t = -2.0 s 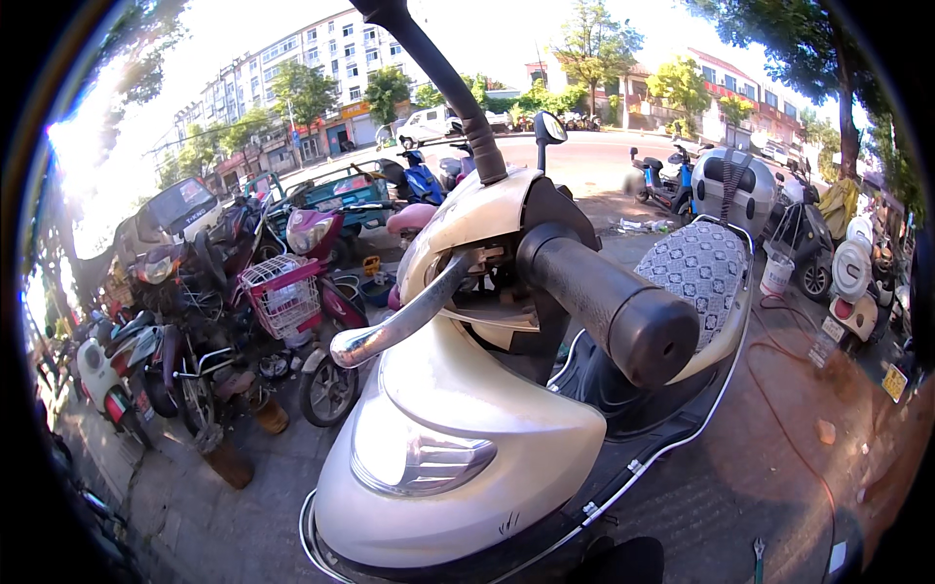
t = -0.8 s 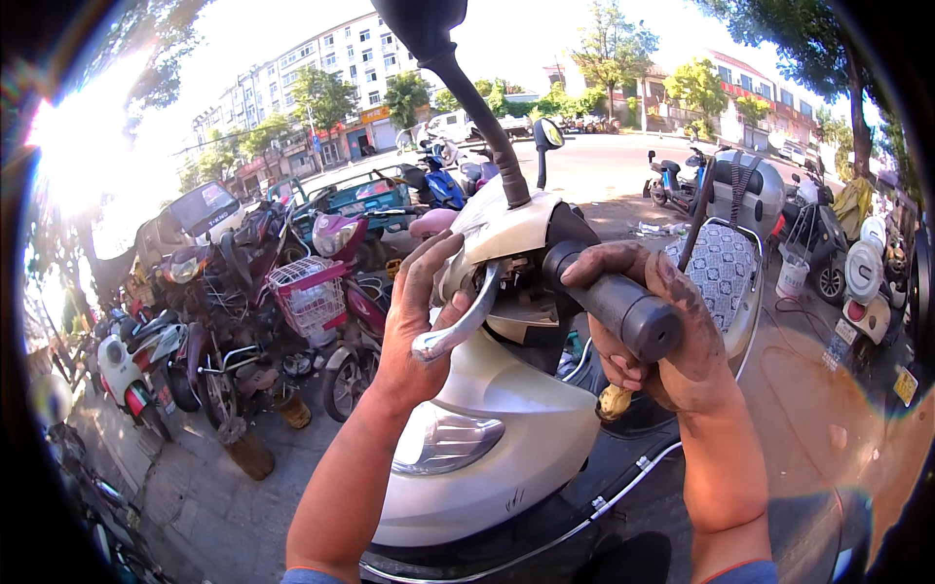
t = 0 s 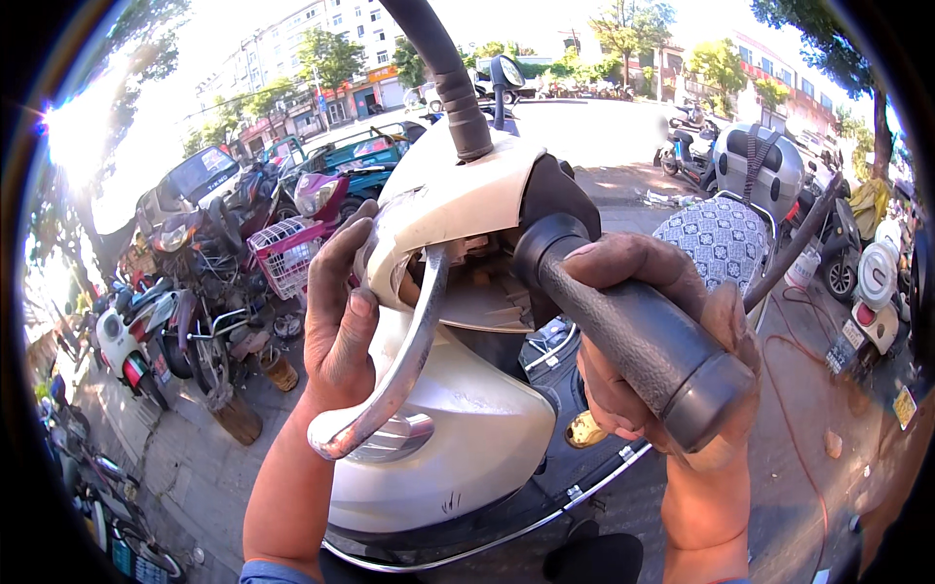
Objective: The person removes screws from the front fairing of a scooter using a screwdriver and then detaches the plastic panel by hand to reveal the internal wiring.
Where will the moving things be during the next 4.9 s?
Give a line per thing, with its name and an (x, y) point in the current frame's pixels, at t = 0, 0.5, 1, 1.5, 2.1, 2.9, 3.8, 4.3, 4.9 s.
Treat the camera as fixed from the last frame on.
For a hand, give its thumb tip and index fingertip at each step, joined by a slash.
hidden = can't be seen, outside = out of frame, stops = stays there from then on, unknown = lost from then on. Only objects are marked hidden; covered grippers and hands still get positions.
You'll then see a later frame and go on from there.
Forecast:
yellow-handled screwdriver: (687, 350) (683, 360) (684, 365) (676, 365) (659, 381) (622, 441) (566, 293) (549, 284) (565, 306)
left hand: (357, 290)/(360, 225) (353, 303)/(353, 235) (349, 300)/(350, 247) (344, 297)/(353, 254) (334, 271)/(348, 245) (438, 345)/(437, 315) (444, 352)/(437, 328) (457, 350)/(441, 337) (463, 357)/(431, 337)
right hand: (711, 274)/(581, 281) (714, 282)/(598, 277) (717, 290)/(614, 273) (715, 288)/(617, 265) (715, 273)/(607, 245) (633, 475)/(628, 456) (643, 255)/(631, 251) (616, 228)/(596, 232) (636, 261)/(616, 249)

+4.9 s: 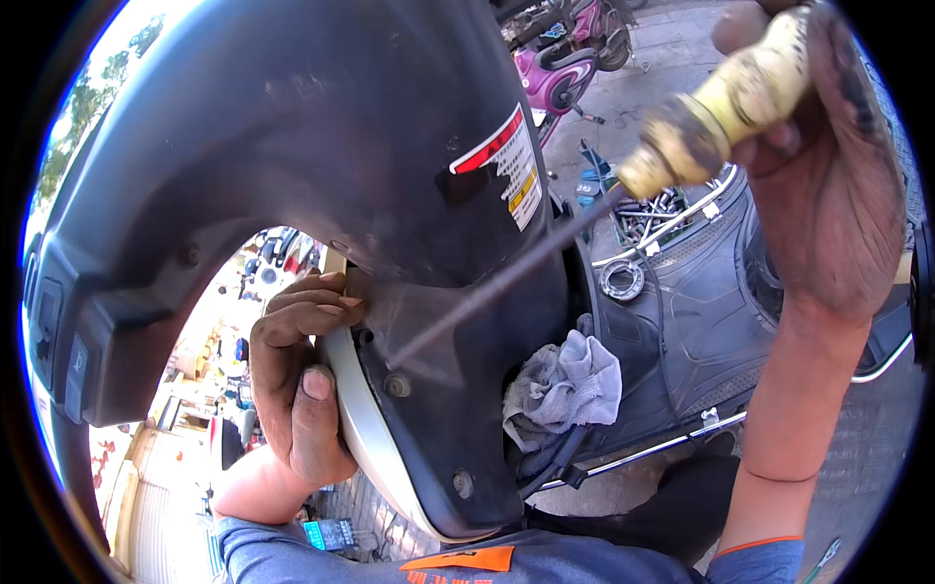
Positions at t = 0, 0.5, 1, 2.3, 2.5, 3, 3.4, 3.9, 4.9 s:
yellow-handled screwdriver: (631, 178) (595, 207) (585, 224) (598, 79) (654, 78) (547, 71) (459, 144) (392, 310) (502, 146)
left hand: (327, 382)/(335, 316) (320, 389)/(362, 350) (325, 384)/(368, 346) (359, 372)/(376, 349) (369, 378)/(387, 354) (458, 344)/(467, 291) (408, 348)/(418, 336) (414, 346)/(403, 331) (320, 314)/(361, 298)

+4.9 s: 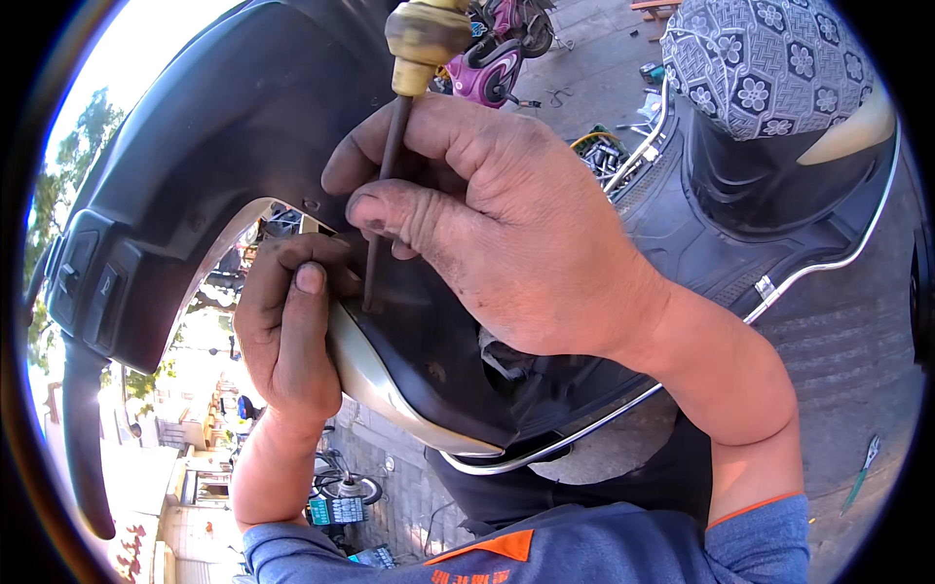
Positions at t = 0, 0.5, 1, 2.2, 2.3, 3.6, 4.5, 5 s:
yellow-handled screwdriver: (406, 91) (455, 98) (478, 62) (718, 166) (704, 166) (660, 159) (669, 207) (682, 223)
left hand: (303, 265)/(334, 253) (360, 299)/(369, 271) (415, 284)/(405, 271) (336, 289)/(360, 277) (336, 293)/(359, 280) (406, 373)/(374, 342) (433, 395)/(424, 343) (401, 454)/(426, 359)
right hand: (373, 199)/(367, 186) (417, 203)/(370, 176) (428, 173)/(411, 135) (674, 210)/(655, 185) (667, 212)/(645, 190) (681, 209)/(583, 205) (634, 276)/(558, 226) (636, 303)/(582, 225)

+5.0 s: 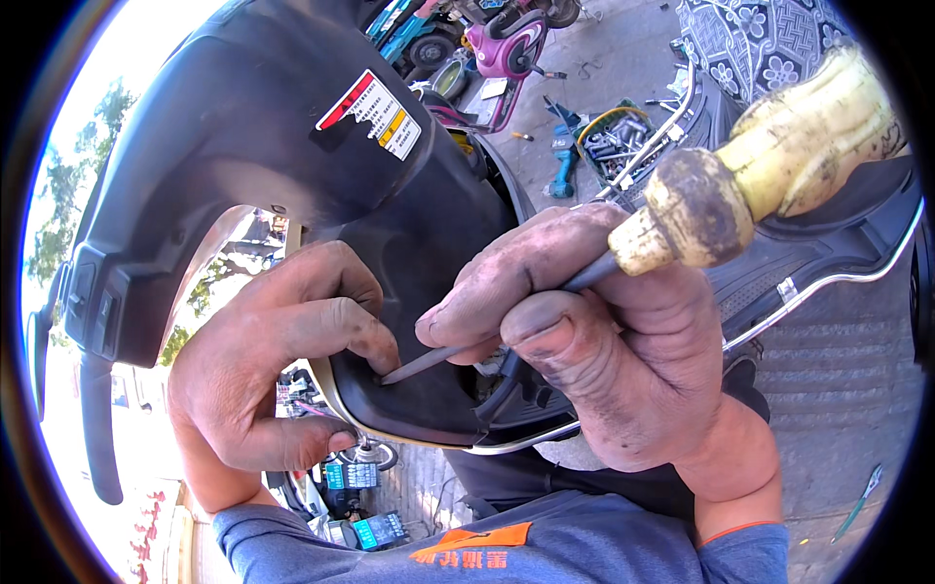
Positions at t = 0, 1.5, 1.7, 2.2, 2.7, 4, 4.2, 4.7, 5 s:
yellow-handled screwdriver: (621, 257) (608, 268) (617, 250) (767, 178) (666, 398) (634, 436) stops
silver-white front fairing with headlight: (329, 391) (329, 391) (329, 391) (329, 391) (329, 391) (329, 391) (329, 391) (387, 348) (404, 334)
left hand: (347, 450)/(379, 361) (377, 446)/(350, 344) (379, 442)/(351, 342) (328, 374)/(332, 316) (319, 310)/(330, 266) (324, 211)/(349, 176) (305, 272)/(314, 237) (416, 347)/(429, 342) (418, 333)/(436, 333)
right hand: (533, 362)/(477, 259) (502, 385)/(463, 270) (498, 382)/(464, 230) (688, 320)/(645, 184) (610, 477)/(599, 469) (417, 116)/(471, 47) (339, 263)/(355, 207) (310, 289)/(301, 238) (300, 238)/(325, 174)

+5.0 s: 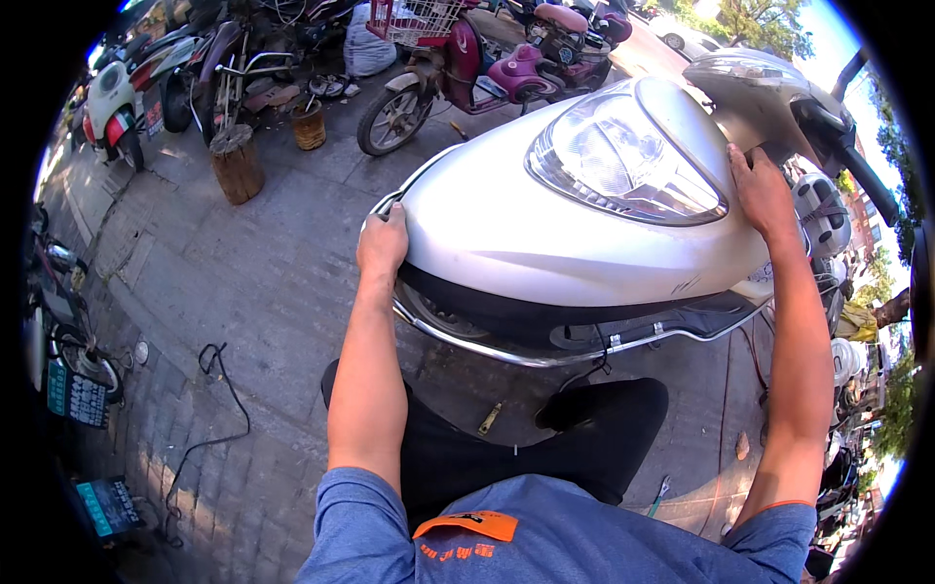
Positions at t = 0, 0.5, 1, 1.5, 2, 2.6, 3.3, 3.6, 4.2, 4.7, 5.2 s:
yellow-handled screwdriver: (489, 419) (489, 419) (489, 419) (489, 419) (489, 419) (489, 419) (489, 419) (489, 419) (476, 418) (465, 416) (624, 413)
silver-white front fairing with headlight: (592, 197) (595, 208) (592, 203) (508, 196) (406, 223) (416, 223) (443, 219) stops
left hand: (396, 203)/(384, 219) (390, 201)/(376, 217) (375, 200)/(371, 215) (277, 232)/(294, 222) (267, 264)/(280, 254) (267, 258)/(286, 257) (227, 277)/(229, 271) (269, 313)/(281, 326) (303, 331)/(319, 352) (308, 325)/(325, 343) (630, 244)/(624, 243)
right hand: (729, 147)/(748, 163) (728, 135)/(748, 150) (724, 120)/(724, 135) (617, 78)/(609, 86) (488, 155)/(491, 163) (528, 218)/(531, 206) (636, 353)/(638, 346) (562, 392)/(566, 385) (485, 421)/(478, 409) (485, 426)/(470, 413) (605, 425)/(610, 409)

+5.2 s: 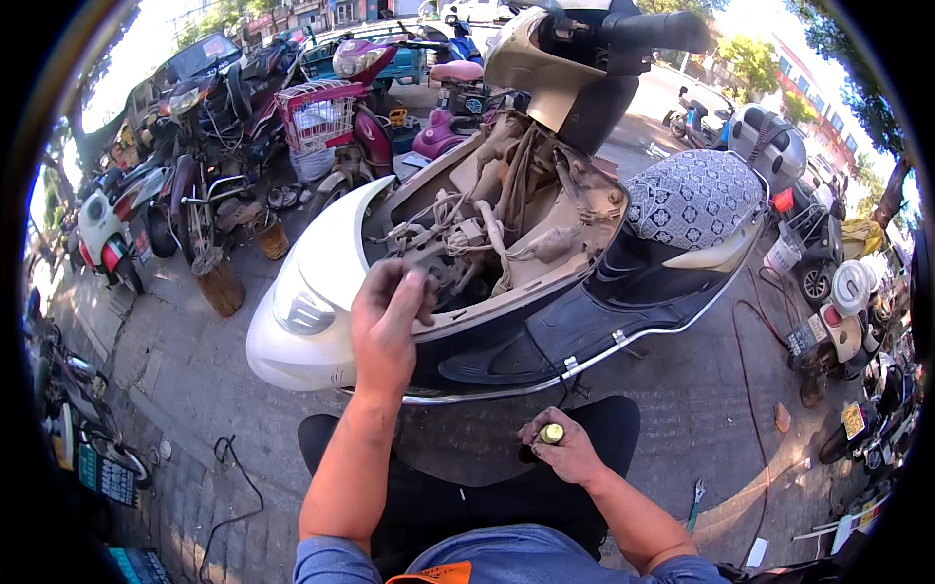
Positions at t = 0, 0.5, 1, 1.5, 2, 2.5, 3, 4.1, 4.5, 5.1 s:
yellow-handled screwdriver: (544, 435) (606, 419) (593, 406) (615, 419) (624, 425) (703, 238) (608, 171) (613, 158) (615, 162) (621, 156)
dusty wiring bundle with connectors: (552, 244) (552, 244) (572, 214) (558, 216) (447, 217) (501, 230) (520, 240) (523, 244) stops
left hand: (413, 273)/(424, 273) (556, 154)/(564, 155) (595, 228)/(562, 209) (564, 206)/(563, 229) (445, 161)/(454, 175) (531, 159)/(506, 138) (569, 140)/(553, 117) (573, 131)/(550, 116) (566, 131)/(545, 125) (568, 133)/(541, 129)
right hand: (533, 452)/(532, 434) (592, 435)/(608, 414) (578, 423)/(588, 401) (601, 439)/(611, 414) (612, 439)/(624, 417) (800, 382)/(739, 352) (615, 211)/(603, 203) (628, 222)/(610, 209) (587, 207)/(606, 152) (612, 191)/(614, 153)

